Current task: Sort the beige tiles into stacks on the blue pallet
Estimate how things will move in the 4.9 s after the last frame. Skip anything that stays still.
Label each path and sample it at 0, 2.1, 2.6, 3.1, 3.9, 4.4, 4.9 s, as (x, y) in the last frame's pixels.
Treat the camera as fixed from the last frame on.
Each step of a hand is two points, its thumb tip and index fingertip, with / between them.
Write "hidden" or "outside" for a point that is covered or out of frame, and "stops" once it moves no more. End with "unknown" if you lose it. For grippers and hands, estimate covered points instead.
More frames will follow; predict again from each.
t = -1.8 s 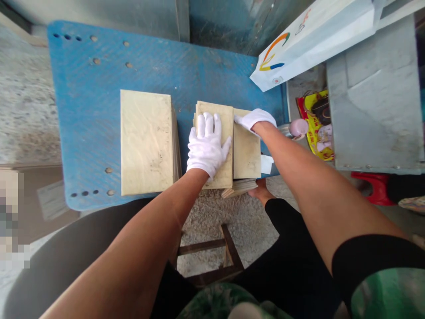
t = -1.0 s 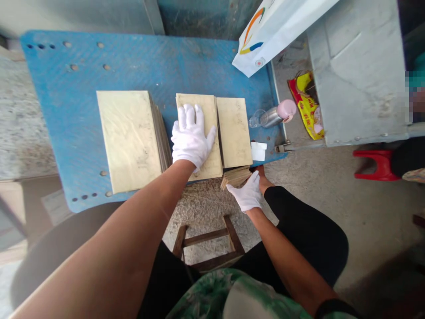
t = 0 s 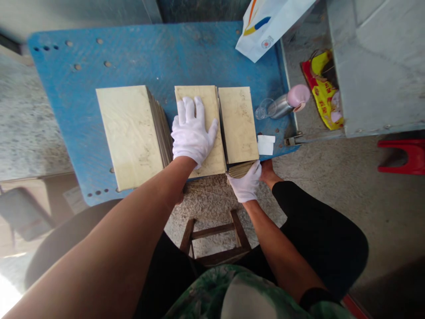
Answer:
beige tiles: (242, 172) (242, 132) (240, 128) (238, 123) stops
right hand: (228, 173)/(260, 160) (222, 102)/(238, 95) unknown

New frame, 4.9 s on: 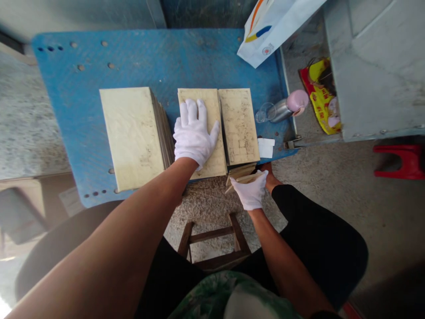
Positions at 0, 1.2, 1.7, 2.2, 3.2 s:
beige tiles: (243, 180) (244, 130) (241, 129) stops
right hand: (233, 178)/(263, 168) (226, 92)/(240, 93) unknown

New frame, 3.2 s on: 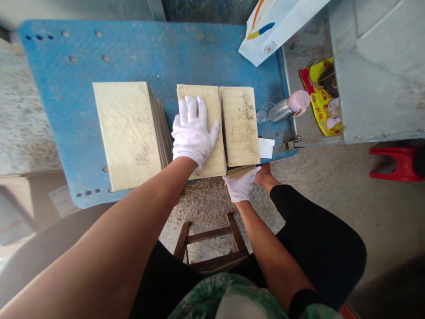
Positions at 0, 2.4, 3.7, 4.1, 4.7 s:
beige tiles: (240, 173) hidden (241, 128) stops

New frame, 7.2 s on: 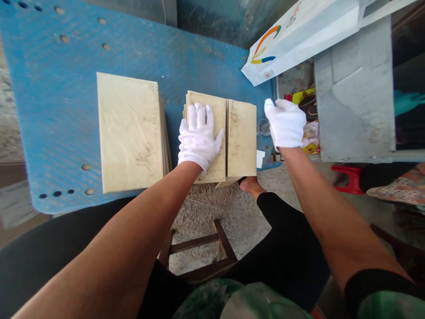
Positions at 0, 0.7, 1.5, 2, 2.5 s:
single beige tile: (228, 183) (228, 183) (220, 188) (233, 201) (248, 150)
right hand: (268, 101)/(274, 102) (243, 175)/(242, 173) (227, 192)/(227, 192) (250, 191)/(248, 187) (266, 111)/(263, 119)

